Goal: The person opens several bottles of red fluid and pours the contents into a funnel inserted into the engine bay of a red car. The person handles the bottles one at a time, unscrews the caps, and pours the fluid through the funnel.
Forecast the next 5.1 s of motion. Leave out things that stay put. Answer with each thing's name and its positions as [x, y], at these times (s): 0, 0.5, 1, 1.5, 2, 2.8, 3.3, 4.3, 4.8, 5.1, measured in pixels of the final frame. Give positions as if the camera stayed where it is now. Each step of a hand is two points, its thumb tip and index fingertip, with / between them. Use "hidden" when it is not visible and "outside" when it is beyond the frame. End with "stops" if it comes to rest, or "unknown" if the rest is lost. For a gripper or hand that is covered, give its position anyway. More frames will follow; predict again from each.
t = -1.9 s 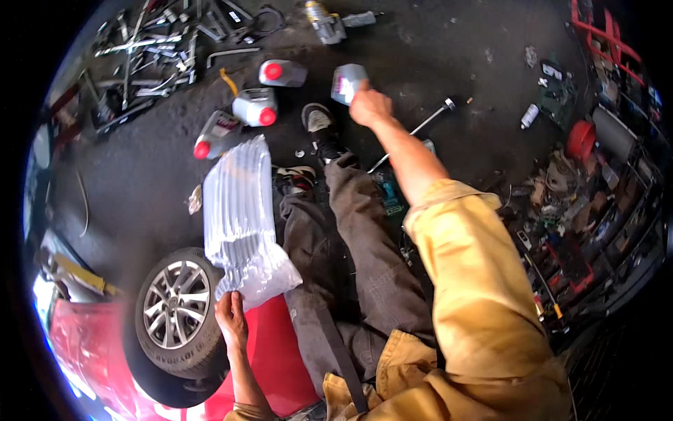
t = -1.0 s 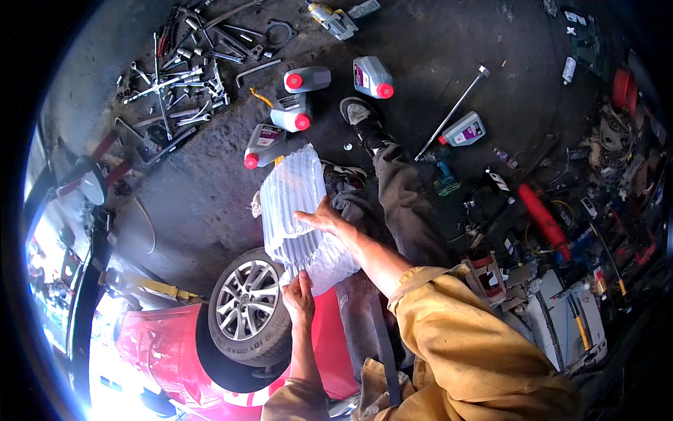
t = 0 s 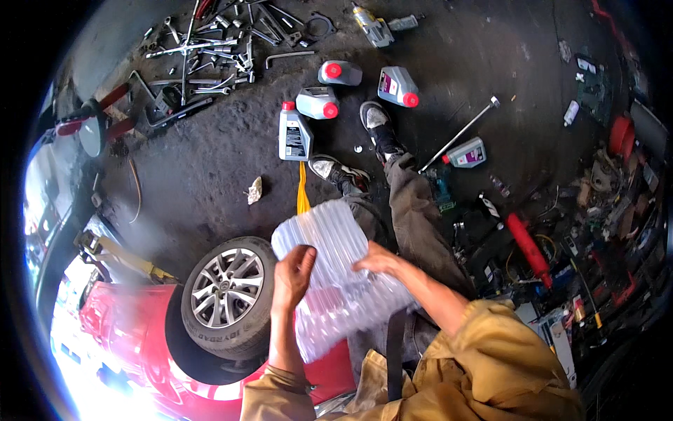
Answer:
grey ATF bottle with purple label: [396, 85] [396, 85] [396, 85] [394, 89] [419, 324] outside outside outside outside outside
clear air-column packaging bag: [334, 276] [513, 183] [459, 22] [486, 57] stops
red bottle cap: [410, 100] [410, 100] [410, 100] [407, 99] [481, 337] outside outside outside outside outside
left hand: [313, 252]/[310, 254] [296, 213]/[297, 216] [311, 192]/[314, 194] [346, 207]/[350, 207] [392, 362]/[376, 299] outside outside outside outside outside/[400, 418]
right hand: [354, 268]/[357, 248] [571, 233]/[568, 185] [449, 75]/[459, 76] [398, 100]/[416, 99] [464, 349]/[474, 319] outside outside outside outside outside

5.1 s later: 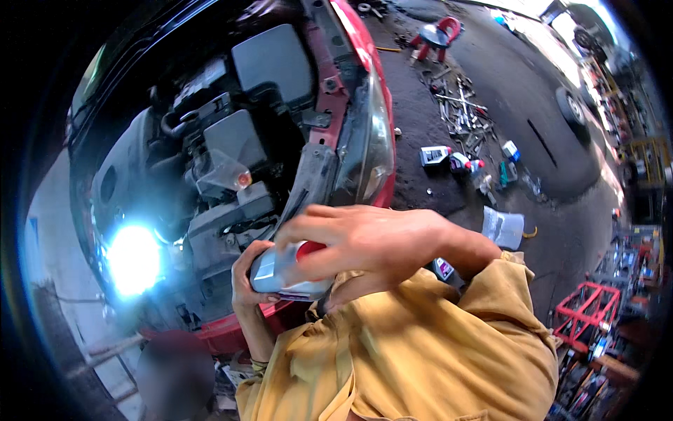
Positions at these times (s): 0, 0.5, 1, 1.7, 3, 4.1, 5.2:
grey ATF bottle with purple label: [282, 274] [281, 260] [280, 253] [283, 206] [261, 222] [264, 216] [298, 183]
red bottle cap: [309, 254] [322, 243] [319, 222] [335, 127] hidden hidden hidden
round foil bottle seal: hidden hidden hidden [283, 187] hidden [284, 173] [280, 169]
left hand: [281, 297]/[265, 243] [276, 293]/[268, 238] [287, 287]/[269, 242] [289, 234]/[251, 203] [322, 189]/[287, 164] [326, 176]/[286, 152] [323, 168]/[281, 151]
right hand: [329, 298]/[293, 268] [353, 265]/[334, 271] [335, 247]/[311, 226] [328, 135]/[333, 114] [294, 180]/[279, 165] [288, 174]/[285, 162] [284, 166]/[292, 154]

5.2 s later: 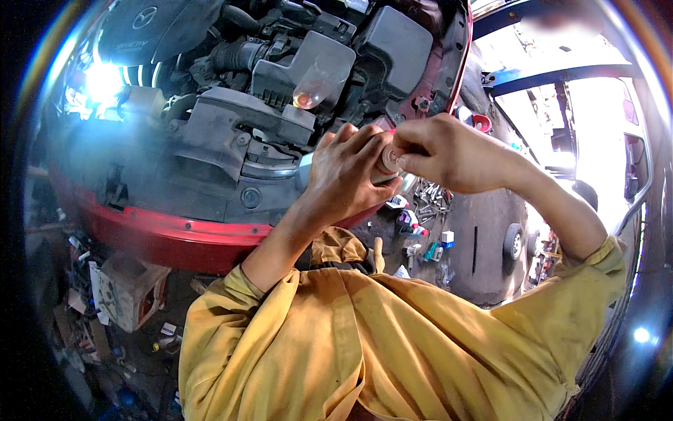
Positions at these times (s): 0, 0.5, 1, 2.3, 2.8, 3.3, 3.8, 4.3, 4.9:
grey ATF bottle with purple label: [368, 174] [361, 172] [372, 170] [330, 152] [365, 150] [380, 136] [384, 136] [383, 129] [386, 129]
round foil bottle seal: [390, 159] [383, 164] [403, 156] [385, 231] hidden hidden hidden hidden hidden
left hand: [395, 180]/[387, 140] [392, 180]/[385, 143] [388, 177]/[389, 136] [336, 172]/[320, 123] [393, 160]/[356, 121] [384, 131]/[358, 99] [384, 115]/[355, 103] stops
right hand: [404, 164]/[408, 158] [388, 155]/[397, 168] [422, 162]/[418, 181] [386, 235]/[387, 233] [390, 187]/[369, 165] [422, 161]/[400, 150] [433, 158]/[410, 152] [432, 146]/[415, 147] [436, 146]/[418, 147]

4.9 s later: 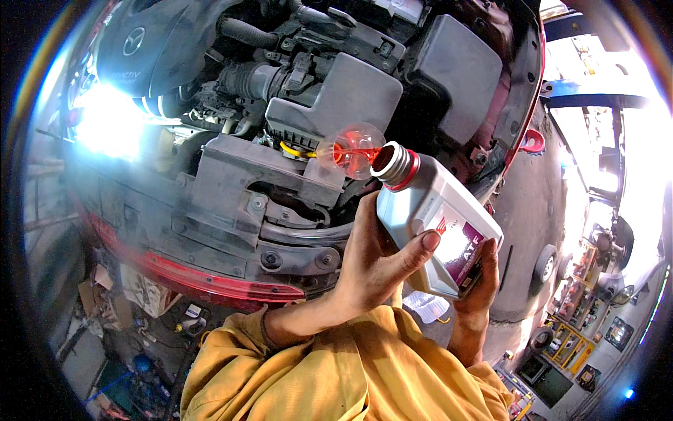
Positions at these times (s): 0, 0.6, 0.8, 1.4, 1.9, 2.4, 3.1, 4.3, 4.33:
right hand: [493, 240]/[472, 233] [493, 239]/[475, 240] [492, 239]/[474, 239] [493, 239]/[477, 242] [494, 241]/[479, 240] [498, 244]/[482, 250] [499, 244]/[481, 253] stops

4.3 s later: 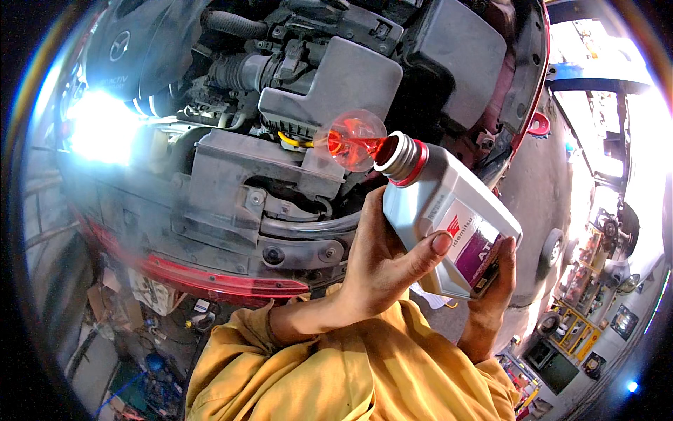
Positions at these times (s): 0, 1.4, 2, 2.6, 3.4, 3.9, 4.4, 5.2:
right hand: [513, 235]/[494, 245] [514, 240]/[493, 237] [517, 239]/[495, 248] [517, 241]/[494, 256] stops

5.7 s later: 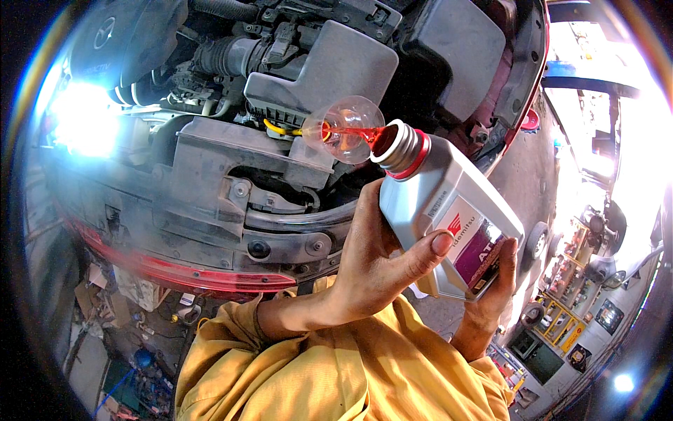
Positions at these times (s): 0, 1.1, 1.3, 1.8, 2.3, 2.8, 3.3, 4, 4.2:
grey ATF bottle with purple label: [447, 215] [449, 215] [449, 217] [458, 221] [466, 219] [465, 220] [463, 220] [457, 218] [457, 218]
left hand: [445, 239]/[412, 172] [445, 240]/[406, 176] [446, 240]/[405, 175] [449, 238]/[415, 180] [451, 241]/[417, 182] [449, 241]/[419, 185] [452, 244]/[413, 178] stops
right hand: [521, 238]/[490, 255] [519, 239]/[491, 254] [520, 240]/[495, 249] [521, 246]/[499, 228] [502, 258]/[522, 242] [514, 257]/[515, 246] [513, 251]/[511, 234] [523, 244]/[504, 226] [523, 246]/[506, 227]

